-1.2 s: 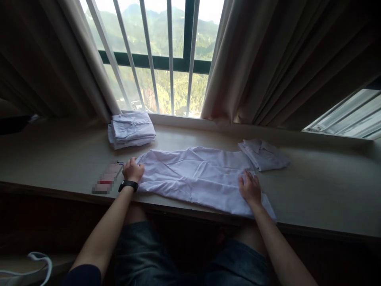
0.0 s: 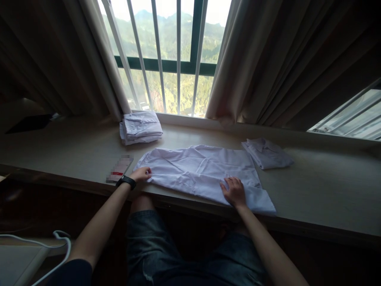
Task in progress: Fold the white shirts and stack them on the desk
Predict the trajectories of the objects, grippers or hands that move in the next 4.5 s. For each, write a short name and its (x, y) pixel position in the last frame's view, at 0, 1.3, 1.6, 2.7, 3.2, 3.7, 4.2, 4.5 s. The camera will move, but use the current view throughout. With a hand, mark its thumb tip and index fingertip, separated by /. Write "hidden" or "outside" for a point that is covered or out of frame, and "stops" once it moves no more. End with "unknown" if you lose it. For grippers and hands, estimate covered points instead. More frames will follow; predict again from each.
left hand: (152, 176)/(150, 175) (182, 174)/(175, 175) (181, 173)/(176, 175) (169, 175)/(171, 167) (162, 156)/(163, 147) (160, 152)/(160, 152) (166, 155)/(170, 148) (166, 154)/(166, 150)
right hand: (222, 183)/(224, 179) (250, 184)/(259, 187) (256, 179)/(262, 181) (243, 194)/(242, 184) (239, 173)/(239, 167) (190, 148)/(190, 143) (185, 145)/(185, 143) (175, 160)/(173, 154)

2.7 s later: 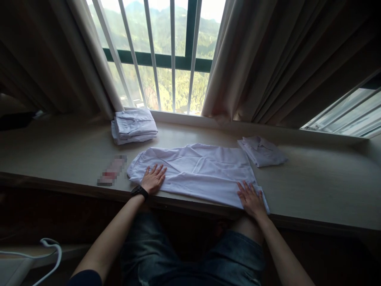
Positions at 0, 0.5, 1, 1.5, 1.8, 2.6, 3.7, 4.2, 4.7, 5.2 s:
white collared shirt: (196, 173) (196, 172) (193, 174) (191, 171) (193, 175) (191, 171) (192, 167) (192, 169) stops
left hand: (164, 176)/(167, 168) (156, 157)/(158, 146) (155, 152)/(155, 152) (161, 155)/(165, 148) (161, 154)/(161, 149) (163, 158)/(166, 155) (162, 156)/(163, 154) (159, 155)/(162, 153) (183, 158)/(186, 153) (188, 160)/(193, 155)
right hand: (239, 192)/(238, 183) (235, 172)/(235, 166) (185, 147)/(186, 142) (181, 144)/(180, 142) (171, 160)/(168, 154) (199, 148)/(201, 147) (191, 169)/(190, 170) (200, 170)/(200, 172) (213, 167)/(213, 165) (224, 170)/(223, 170)

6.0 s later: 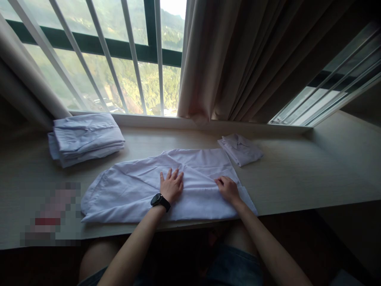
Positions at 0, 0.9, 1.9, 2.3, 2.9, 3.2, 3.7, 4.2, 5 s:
white collared shirt: (179, 188) (178, 189) (177, 194) (177, 193) (173, 197) (173, 197) (174, 198) (174, 197) (175, 193)
left hand: (183, 181)/(185, 174) (185, 182)/(186, 173) (181, 182)/(180, 183) (177, 181)/(173, 171) (152, 179)/(153, 174) (138, 178)/(138, 172) (131, 176)/(132, 172) (130, 177)/(131, 172) (174, 195)/(175, 185)
right hand: (216, 179)/(217, 183) (216, 153)/(215, 151) (237, 188)/(233, 185) (167, 172)/(165, 165) (164, 169)/(161, 167) (162, 184)/(156, 181) (161, 188)/(155, 184) (157, 195)/(155, 184) (208, 184)/(205, 179)

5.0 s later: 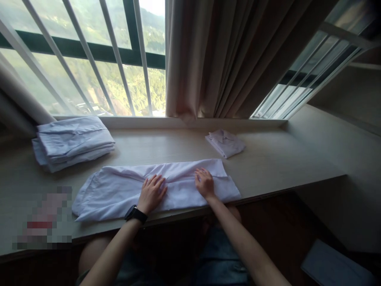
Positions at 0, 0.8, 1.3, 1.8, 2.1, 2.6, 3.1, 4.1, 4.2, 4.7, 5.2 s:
white collared shirt: (167, 187) (169, 186) (169, 186) (170, 188) (171, 188) (171, 189) (170, 188) (170, 187) (170, 187) (139, 190) (139, 190)
left hand: (166, 187)/(167, 179) (162, 183)/(161, 177) (167, 186)/(167, 176) (165, 182)/(163, 170) (138, 176)/(137, 168) (165, 182)/(167, 171) (167, 184)/(167, 173) (169, 187)/(167, 176) (169, 187)/(167, 175) (168, 191)/(168, 179) (165, 188)/(165, 181)
right hand: (197, 175)/(194, 172) (225, 173)/(224, 170) (207, 177)/(205, 169) (212, 177)/(210, 170) (212, 178)/(211, 171) (212, 178)/(210, 171) (221, 174)/(221, 171) (228, 169)/(227, 171) (224, 165)/(224, 166) (162, 177)/(166, 175) (173, 189)/(172, 178)

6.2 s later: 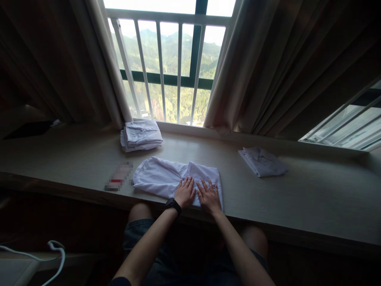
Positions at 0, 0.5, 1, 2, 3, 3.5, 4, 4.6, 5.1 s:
white collared shirt: (177, 181) (179, 184) (183, 188) (184, 187) (184, 186) (182, 186) (184, 188) (198, 186) (211, 185)
left hand: (196, 190)/(195, 179) (141, 189)/(131, 189) (151, 195)/(141, 189) (174, 192)/(174, 181) (172, 193)/(171, 181) (170, 192)/(167, 180) (144, 187)/(139, 186) unknown

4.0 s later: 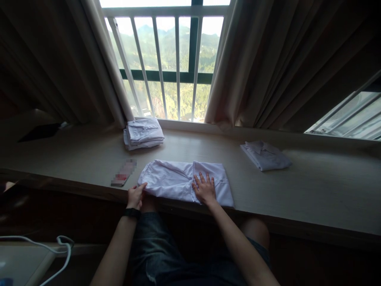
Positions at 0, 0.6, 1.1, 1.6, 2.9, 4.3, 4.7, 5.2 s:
white collared shirt: (186, 182) (199, 180) (211, 179) (214, 181) (214, 187) (204, 183) stops

